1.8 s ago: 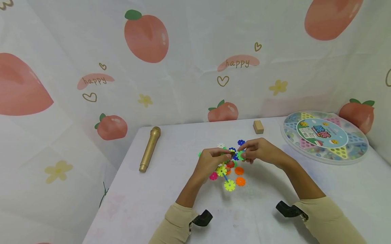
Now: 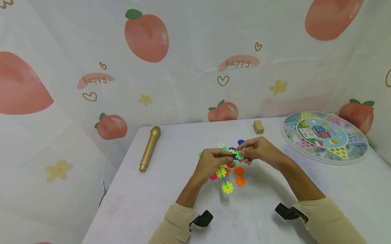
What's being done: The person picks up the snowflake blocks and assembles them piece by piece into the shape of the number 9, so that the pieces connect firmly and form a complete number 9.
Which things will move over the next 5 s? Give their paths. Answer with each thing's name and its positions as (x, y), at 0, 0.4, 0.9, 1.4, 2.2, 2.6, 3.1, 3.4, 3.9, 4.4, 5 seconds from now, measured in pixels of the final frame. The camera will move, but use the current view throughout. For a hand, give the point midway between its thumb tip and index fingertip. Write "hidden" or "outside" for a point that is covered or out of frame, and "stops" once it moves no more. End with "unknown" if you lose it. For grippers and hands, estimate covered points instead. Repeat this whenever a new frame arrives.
green snowflake block: (238, 155) (237, 155) (235, 153) (233, 154) (229, 151) (227, 151) (227, 152) (228, 152) (227, 152) (223, 150) (226, 152)
orange snowflake block: (239, 171) (239, 171) (239, 171) (239, 171) (239, 171) (239, 171) (239, 171) (239, 171) (239, 170) (239, 165) (234, 152)
left hand: (232, 157) (231, 157) (230, 153) (234, 155) (230, 152) (228, 152) stops
right hand: (237, 153) (236, 153) (235, 150) (233, 151) (236, 153) (236, 162) (236, 169) (236, 172) (236, 173) (237, 167) (233, 153)

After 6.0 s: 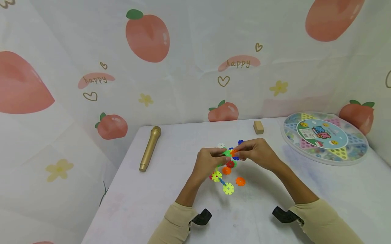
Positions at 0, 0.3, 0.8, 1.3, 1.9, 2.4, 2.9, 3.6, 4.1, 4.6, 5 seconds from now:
orange snowflake block: (233, 152) (233, 152) (233, 152) (232, 153) (231, 155) (226, 153) stops
orange snowflake block: (241, 182) (241, 182) (241, 182) (241, 182) (241, 182) (241, 182) (241, 182) (241, 181) (241, 176) (238, 156) (234, 150)
right hand: (233, 154) (233, 155) (233, 155) (232, 156) (229, 158) (233, 159) (234, 169) (237, 185) (239, 177) (235, 155) (233, 149)

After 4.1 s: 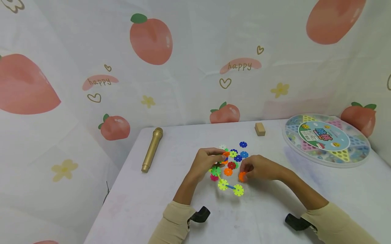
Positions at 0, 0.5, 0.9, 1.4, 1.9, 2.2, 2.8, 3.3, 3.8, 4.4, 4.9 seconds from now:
orange snowflake block: (243, 177) (239, 157) (235, 151) (235, 150) (235, 152) (235, 154) (235, 156) (234, 157) (233, 153) (231, 156) (227, 155)
left hand: (225, 155) (225, 154) (225, 154) (226, 154) (227, 155) (228, 155) (228, 158) (228, 158) (228, 153) (234, 156) (230, 155)
right hand: (241, 178) (237, 157) (235, 150) (236, 148) (235, 150) (235, 151) (234, 154) (234, 154) stops

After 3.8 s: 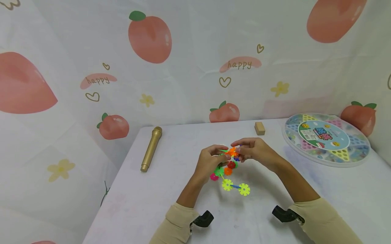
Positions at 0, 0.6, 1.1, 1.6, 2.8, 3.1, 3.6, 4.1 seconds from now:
orange snowflake block: (233, 152) (230, 155) (227, 154) stops
right hand: (234, 148) (232, 152) (234, 150) (238, 147) (241, 155) (243, 155) (242, 155) (237, 151)

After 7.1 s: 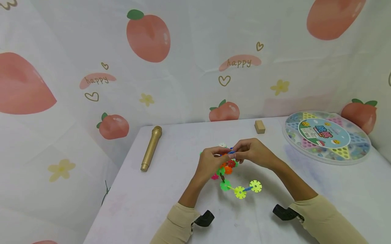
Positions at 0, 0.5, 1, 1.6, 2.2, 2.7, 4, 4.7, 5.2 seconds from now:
dark blue snowflake block: (242, 142) (242, 142) (242, 142) (242, 142) (242, 141) (244, 143) (235, 151) (234, 153) (234, 154)
right hand: (231, 156) (234, 154) (242, 145) (243, 140) (241, 142) (243, 145) (234, 150) stops

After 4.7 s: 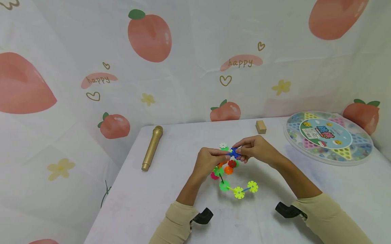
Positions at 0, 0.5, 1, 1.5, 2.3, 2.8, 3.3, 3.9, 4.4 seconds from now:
dark blue snowflake block: (235, 153) (235, 154) (235, 156) (233, 151) (228, 152) stops
right hand: (234, 151) (234, 151) (234, 153) (235, 148) (234, 148) (236, 152) (236, 155) (237, 156) (240, 161)

